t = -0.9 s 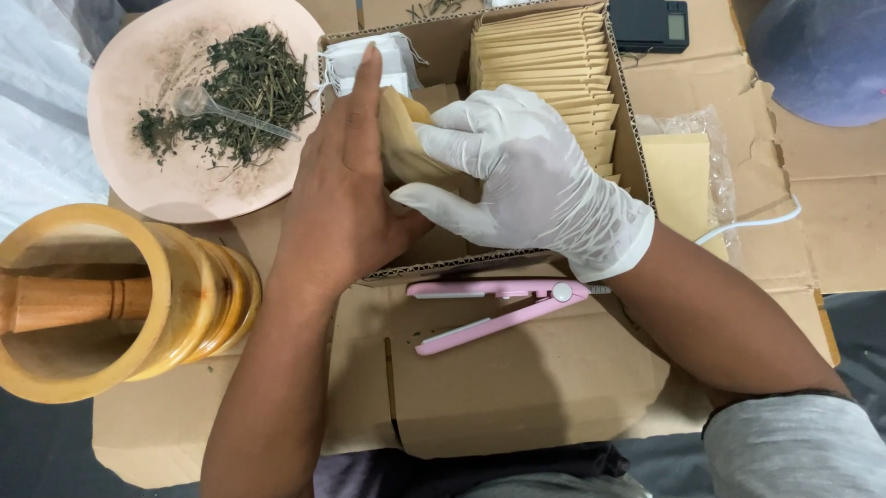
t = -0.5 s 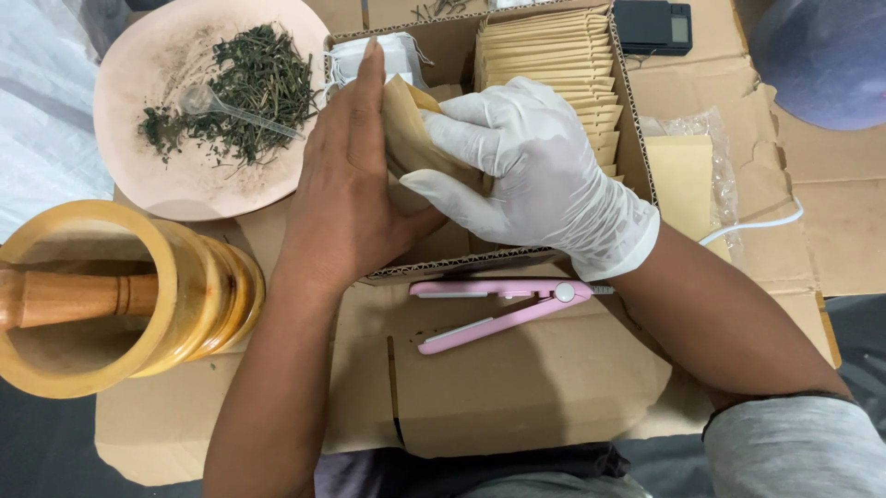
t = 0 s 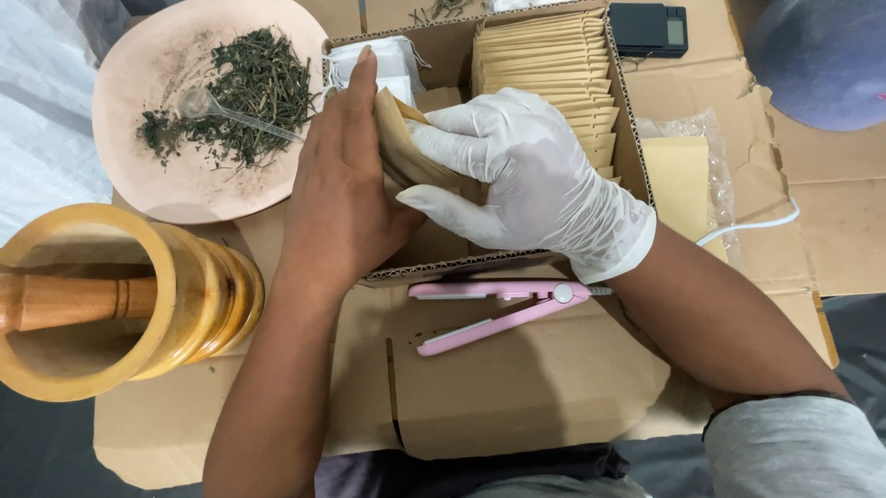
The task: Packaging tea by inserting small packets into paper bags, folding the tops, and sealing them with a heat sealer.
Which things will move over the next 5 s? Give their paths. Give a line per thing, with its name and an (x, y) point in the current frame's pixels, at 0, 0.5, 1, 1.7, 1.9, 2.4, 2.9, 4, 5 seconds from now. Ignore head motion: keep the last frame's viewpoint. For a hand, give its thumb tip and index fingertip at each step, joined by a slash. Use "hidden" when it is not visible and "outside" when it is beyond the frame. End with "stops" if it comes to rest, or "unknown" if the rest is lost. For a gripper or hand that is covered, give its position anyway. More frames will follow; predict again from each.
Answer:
brown paper bag: (410, 144) (415, 132) (418, 131) (422, 126) (421, 130) (426, 134) (434, 113) (426, 134) (421, 152)
left hand: (428, 200)/(361, 61) (432, 198)/(381, 68) (437, 197)/(388, 71) (427, 200)/(383, 69) (434, 198)/(386, 69) (431, 203)/(391, 74) (421, 190)/(380, 75) (449, 208)/(401, 71) (454, 208)/(408, 103)
right hand: (408, 193)/(392, 122) (409, 173)/(419, 129) (409, 173)/(433, 142) (411, 165)/(434, 139) (415, 172)/(449, 167) (416, 178)/(452, 178) (433, 137)/(482, 163) (412, 175)/(442, 167) (450, 104)/(437, 58)

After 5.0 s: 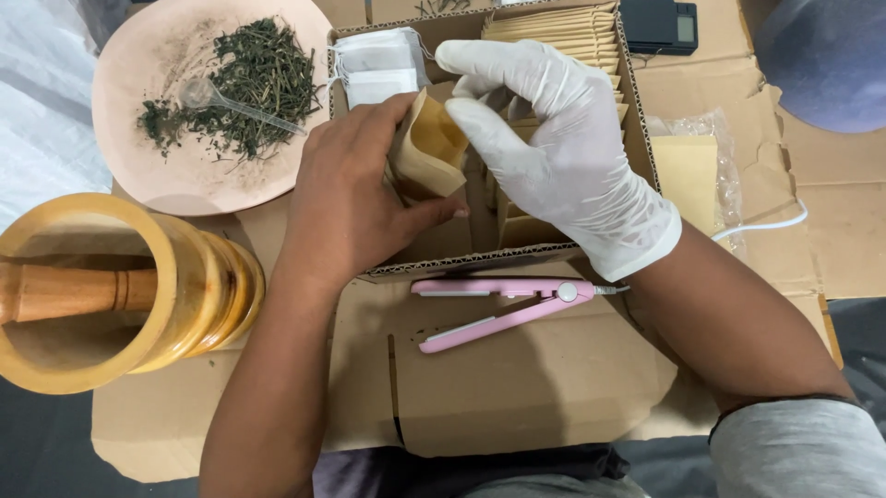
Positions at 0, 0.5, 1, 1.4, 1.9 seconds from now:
brown paper bag: (428, 149) (431, 159) (470, 129) (473, 115) (484, 105)
left hand: (461, 207)/(416, 99) (458, 226)/(417, 110) (464, 218)/(400, 80) (441, 188)/(424, 102) (428, 176)/(420, 113)
right hand: (460, 101)/(448, 53) (452, 118)/(432, 91) (476, 112)/(483, 105) (484, 106)/(485, 86) (489, 93)/(497, 74)

